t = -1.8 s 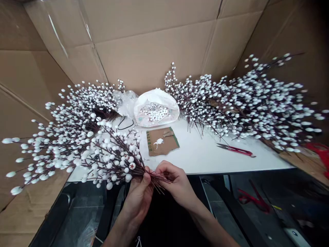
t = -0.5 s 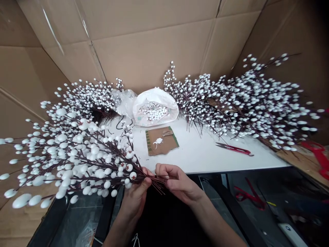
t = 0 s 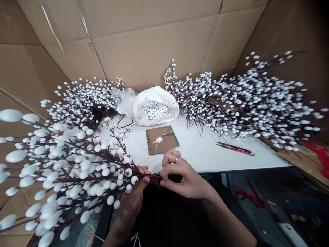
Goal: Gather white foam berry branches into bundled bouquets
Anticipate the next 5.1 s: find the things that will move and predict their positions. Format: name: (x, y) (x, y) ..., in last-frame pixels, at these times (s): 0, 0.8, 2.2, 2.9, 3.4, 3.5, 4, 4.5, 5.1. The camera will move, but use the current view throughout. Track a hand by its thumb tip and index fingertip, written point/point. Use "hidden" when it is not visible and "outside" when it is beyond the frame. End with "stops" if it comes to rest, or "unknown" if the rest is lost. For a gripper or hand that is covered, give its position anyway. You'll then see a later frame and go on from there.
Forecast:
bunch of white foam berry branches: (77, 175) (85, 198) (85, 143) (90, 144) (85, 148) (98, 140) (132, 139) (113, 140) (98, 147)
left hand: (148, 175)/(145, 175) (151, 176)/(142, 175) (155, 161)/(148, 159) (151, 163)/(148, 160) (155, 166)/(152, 164) (156, 167)/(154, 164) (159, 177)/(160, 173) (159, 173)/(157, 171) (156, 167)/(152, 163)
right hand: (162, 181)/(166, 183) (163, 183)/(164, 185) (168, 164)/(170, 163) (168, 166)/(171, 168) (162, 165)/(166, 167) (159, 159)/(164, 162) (164, 173)/(175, 174) (194, 211)/(182, 187) (173, 217)/(168, 190)

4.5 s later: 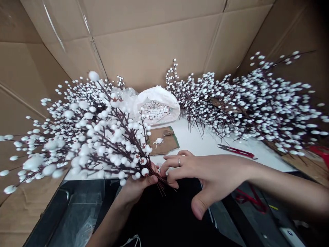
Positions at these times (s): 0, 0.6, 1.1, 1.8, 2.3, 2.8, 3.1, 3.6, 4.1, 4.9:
bunch of white foam berry branches: (111, 141) (95, 147) (112, 140) (128, 141) (141, 140) (137, 141) (133, 143) (131, 142) (135, 142) (134, 145)
left hand: (158, 176)/(155, 173) (154, 169)/(150, 165) (157, 169)/(154, 164) (154, 180)/(156, 180) (155, 179)/(160, 184) (154, 171)/(158, 179) (154, 170)/(159, 175) (153, 169)/(156, 174) (154, 167)/(157, 172) (155, 171)/(159, 174)
right hand: (192, 218)/(180, 193) (170, 223)/(166, 195) (158, 179)/(173, 179) (197, 228)/(168, 198) (185, 196)/(165, 191) (170, 185)/(167, 186) (166, 195)/(169, 194) (169, 193)/(168, 194) (177, 203)/(167, 195) (171, 182)/(172, 184)

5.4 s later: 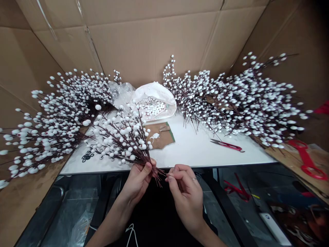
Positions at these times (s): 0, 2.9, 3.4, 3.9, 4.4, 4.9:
bunch of white foam berry branches: (123, 139) (85, 142) (82, 152) (78, 165) (76, 172) (78, 161)
right hand: (170, 176)/(168, 181) (162, 165)/(165, 171) (162, 174)/(168, 175) (163, 179)/(169, 180) (153, 179)/(157, 178) (156, 170)/(156, 171)

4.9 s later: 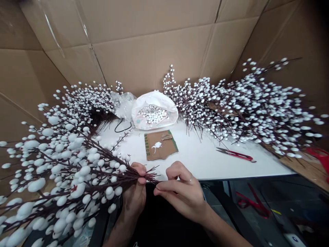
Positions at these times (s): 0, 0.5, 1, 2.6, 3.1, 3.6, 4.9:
bunch of white foam berry branches: (75, 178) (81, 169) (89, 163) (82, 162) (86, 160) (100, 138) (132, 121)
left hand: (142, 177)/(142, 175) (145, 170)/(142, 168) (144, 169)/(142, 166) (151, 170)/(153, 169) (150, 166)/(150, 165) (150, 163)/(154, 168) (159, 164)/(156, 165)
right hand: (158, 188)/(158, 189) (157, 181)/(153, 183) (159, 185)/(159, 188) (161, 178)/(160, 180) (160, 174)/(159, 179) (160, 177)/(159, 180) (155, 187)/(156, 185)

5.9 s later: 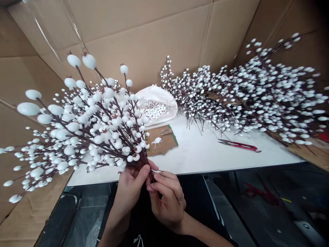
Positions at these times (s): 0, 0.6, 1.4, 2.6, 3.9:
bunch of white foam berry branches: (105, 127) (105, 126) (100, 133) (81, 154) (97, 145)
left hand: (149, 164)/(153, 167) (149, 164)/(151, 168) (148, 163)/(151, 166) (141, 161)/(148, 163) (154, 167)/(162, 171)
right hand: (153, 186)/(151, 185) (150, 185)/(148, 184) (157, 174)/(157, 180) (161, 181)/(158, 188) (163, 175)/(159, 178)

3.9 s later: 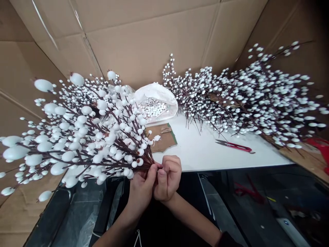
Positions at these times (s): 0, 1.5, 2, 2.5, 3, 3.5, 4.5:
bunch of white foam berry branches: (98, 139) (87, 141) (69, 159) (66, 170) (75, 170) (77, 166) (70, 169)
left hand: (155, 164)/(162, 167) (148, 161)/(154, 166) (139, 163)/(145, 165) (138, 163)/(143, 165) (137, 161)/(142, 162) stops
right hand: (164, 171)/(161, 174) (163, 172)/(165, 176) (157, 177)/(158, 182) (157, 182)/(151, 182) (155, 176)/(151, 178) (153, 179)/(152, 183) (158, 177)/(154, 183)

